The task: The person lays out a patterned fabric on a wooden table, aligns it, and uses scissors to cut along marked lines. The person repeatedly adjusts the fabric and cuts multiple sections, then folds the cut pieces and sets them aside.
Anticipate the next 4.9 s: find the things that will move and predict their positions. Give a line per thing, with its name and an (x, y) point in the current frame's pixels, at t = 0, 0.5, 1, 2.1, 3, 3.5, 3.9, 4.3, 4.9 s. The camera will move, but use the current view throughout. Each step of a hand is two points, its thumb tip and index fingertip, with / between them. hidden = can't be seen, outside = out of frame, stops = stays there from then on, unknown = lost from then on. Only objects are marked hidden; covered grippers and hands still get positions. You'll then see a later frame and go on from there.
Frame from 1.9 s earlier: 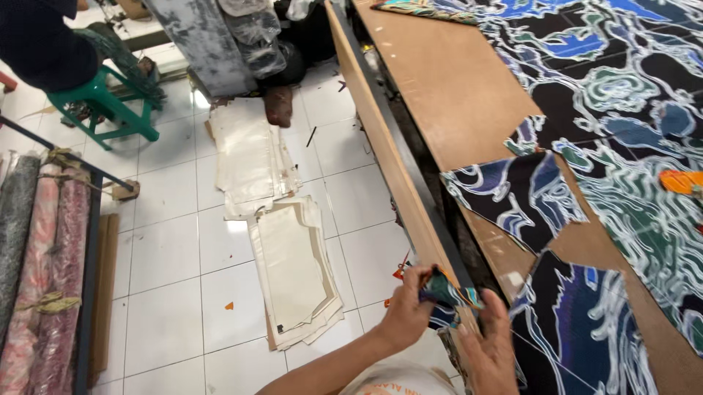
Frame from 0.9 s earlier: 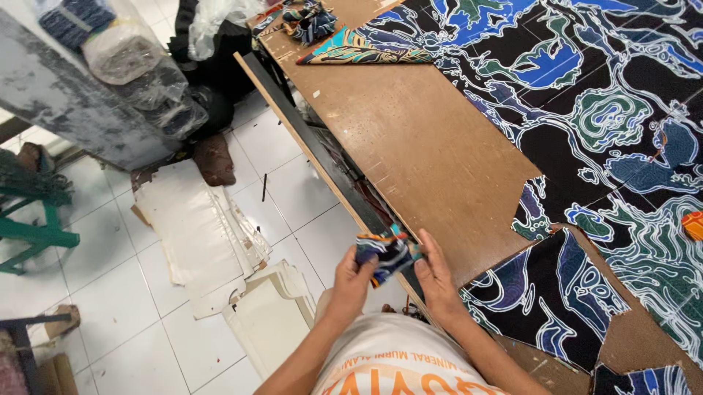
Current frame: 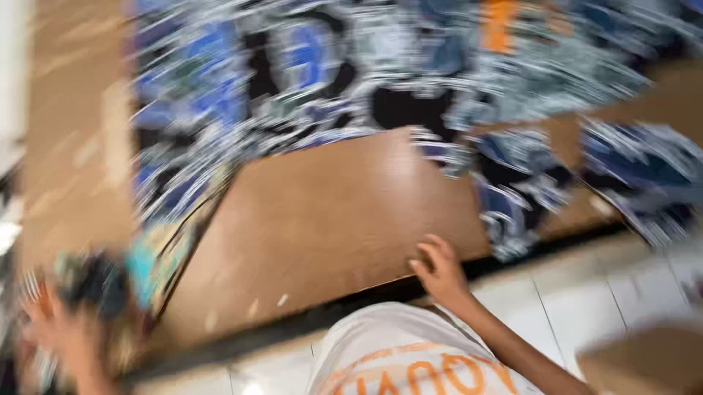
rounded navy patterned fabric piece: (643, 176) (643, 176) (643, 175) (668, 143) outside outside (617, 141) (514, 186) (535, 191)
angular navy patterned fabric piece: (518, 187) (518, 187) (518, 187) (518, 187) (518, 187) (518, 187) (518, 187) (518, 187) (552, 178)
right hand: (414, 264)/(421, 246) (499, 263)/(510, 256) (645, 194)/(660, 191) (664, 113)/(671, 112) outside outside (639, 217)/(647, 210) (530, 249)/(513, 222) (536, 198)/(518, 188)

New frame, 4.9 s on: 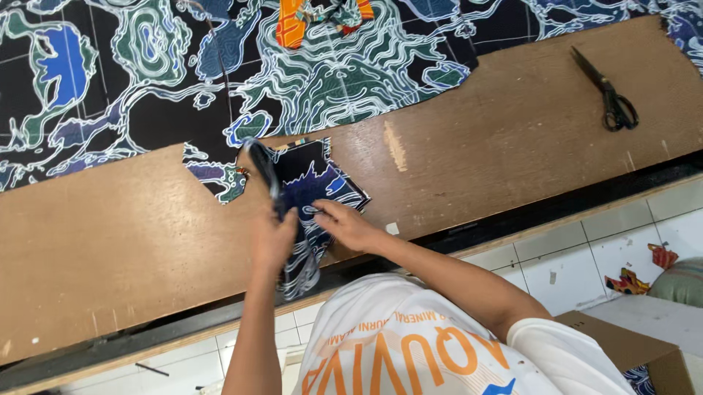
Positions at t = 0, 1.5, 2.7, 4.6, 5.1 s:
rounded navy patterned fabric piece: (299, 214) (331, 197) (331, 199) (327, 220) (324, 203)
angular navy patterned fabric piece: (346, 192) (361, 191) (364, 192) hidden hidden
large green and navy patterned fabric panel: (341, 64) (341, 64) outside (323, 3) (324, 4)
left hand: (298, 208)/(294, 207) (314, 184)/(295, 172) (317, 203)/(297, 187) (306, 228)/(295, 218) (314, 215)/(307, 203)
right hand: (319, 217)/(315, 203) (388, 88)/(389, 82) outside outside (366, 154)/(360, 133)

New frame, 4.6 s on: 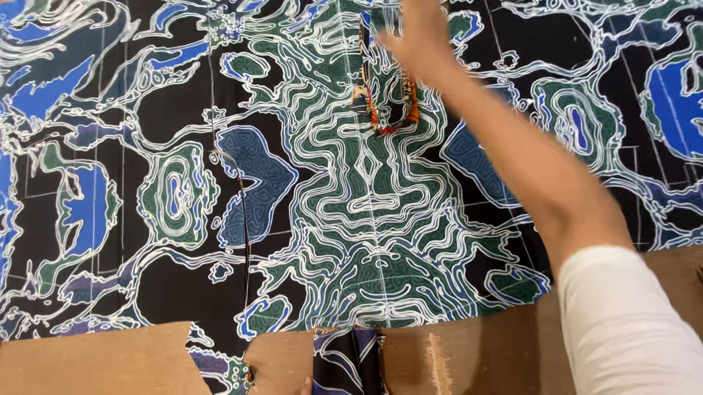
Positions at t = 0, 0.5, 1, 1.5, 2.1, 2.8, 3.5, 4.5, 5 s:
rounded navy patterned fabric piece: (346, 364) (344, 352) (432, 373) (423, 81) (407, 122) stops
large green and navy patterned fabric panel: (368, 170) (370, 172) (370, 172) (370, 172) (370, 172) (367, 179) (371, 189) (375, 234) (375, 234)
black tailor's scissors: outside outside outside outside outside outside outside outside (702, 332)
black and blue patterned fabric section: (121, 192) (121, 192) (121, 192) (121, 192) (121, 192) (121, 192) (121, 192) (113, 249) (120, 256)
left hand: (319, 385)/(309, 367) (330, 382)/(324, 364) (379, 378)/(369, 357) (376, 388)/(370, 367) (372, 368)/(367, 347) (334, 324)/(336, 316) (329, 323)/(334, 309) (246, 342)/(234, 324) (235, 344)/(237, 333)
right hand: (378, 65)/(391, 20) outside/(394, 343) (436, 389)/(437, 324) (434, 35)/(445, 5) (500, 394)/(511, 378) (479, 306)/(481, 287) (486, 286)/(479, 284) outside unknown

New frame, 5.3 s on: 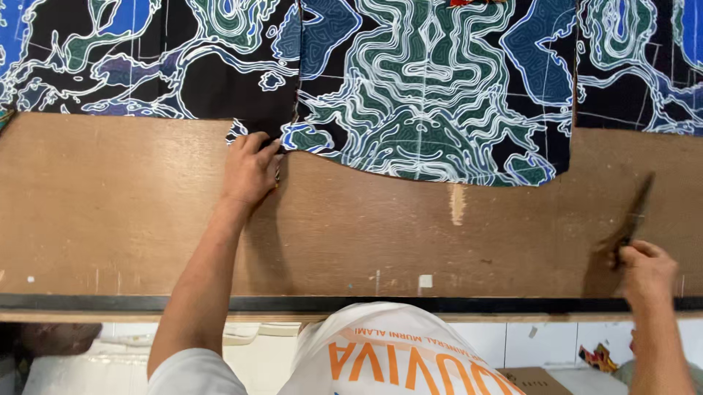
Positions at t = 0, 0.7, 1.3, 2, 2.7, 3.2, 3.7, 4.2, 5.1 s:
large green and navy patterned fabric panel: (431, 68) (431, 68) (431, 68) (417, 85) (417, 49) (431, 46) (427, 67) (420, 106) (458, 125)
black tailor's scissors: (633, 222) (310, 206) (301, 193) (440, 273) (555, 255) (598, 265) (602, 233) (599, 195) (585, 174)
black and blue patterned fabric section: (165, 55) (173, 48) (192, 59) (201, 8) (201, 8) (201, 8) (201, 8) hidden hidden
left hand: (276, 157)/(279, 141) (273, 157)/(279, 140) (271, 156)/(278, 141) (322, 178)/(327, 141) (398, 177)/(404, 173) (395, 175)/(403, 172) (436, 183)/(429, 161) (560, 195)/(550, 173) (554, 181)/(555, 176)
right hand: (619, 249)/(625, 240) (295, 214)/(299, 227) (279, 191)/(285, 210) (414, 284)/(416, 294) (551, 271)/(551, 281) (600, 282)/(599, 291) (616, 254)/(624, 257) (648, 206)/(651, 198) (639, 177)/(638, 163)

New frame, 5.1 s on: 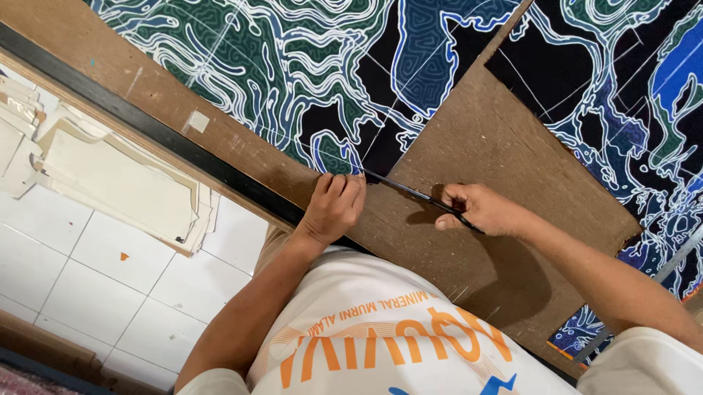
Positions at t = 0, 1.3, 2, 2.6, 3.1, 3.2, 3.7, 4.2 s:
large green and navy patterned fabric panel: (319, 57) (331, 51) (343, 33) (351, 8) stops
black tailor's scissors: (426, 199) (375, 177) (343, 164) (316, 152) (290, 145) (286, 146) (261, 133) (274, 146)
narrow patterned fabric strip: hidden (335, 171) (326, 166) (313, 166) (297, 176) (289, 178) (253, 174) (192, 154)
left hand: (356, 181)/(359, 176) (358, 195)/(361, 187) (360, 199)/(358, 196) (361, 206)/(361, 195) (338, 222)/(341, 209) (323, 228)/(326, 216) (294, 223)/(293, 219) (173, 113)/(167, 106)
right hand: (437, 228)/(456, 216) (383, 201)/(403, 189) (351, 180)/(372, 177) (317, 164)/(338, 168) (292, 155)/(316, 165) (288, 154)/(311, 165) (261, 145)/(291, 159) (273, 160)/(295, 173)

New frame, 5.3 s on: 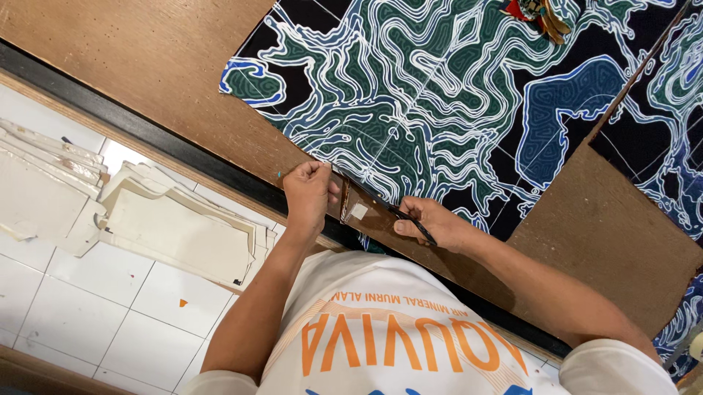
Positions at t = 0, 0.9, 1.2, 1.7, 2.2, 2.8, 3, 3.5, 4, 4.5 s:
black tailor's scissors: (390, 208) (379, 203) (371, 201) (359, 197) (346, 187) (323, 166) (324, 168) (318, 159) (306, 150) (291, 134)
narrow patterned fabric strip: (345, 203) (335, 195) (328, 193) (324, 194) (323, 196) (321, 191) (297, 169) (288, 156) (287, 162) (289, 168)
left hand: (328, 163)/(332, 169) (314, 157)/(320, 163) (310, 149)/(314, 158) (310, 152)/(315, 161) (308, 156)/(314, 162) (306, 159)/(311, 166) (278, 138)/(273, 133) (265, 114)/(241, 82) stops
right hand: (394, 225)/(409, 226) (383, 222)/(399, 224) (375, 221)/(390, 224) (360, 217)/(373, 219) (344, 205)/(358, 209) (326, 186)/(342, 196) (327, 187)/(344, 198) (315, 179)/(335, 185) (305, 169)/(325, 174) (287, 151)/(310, 161)

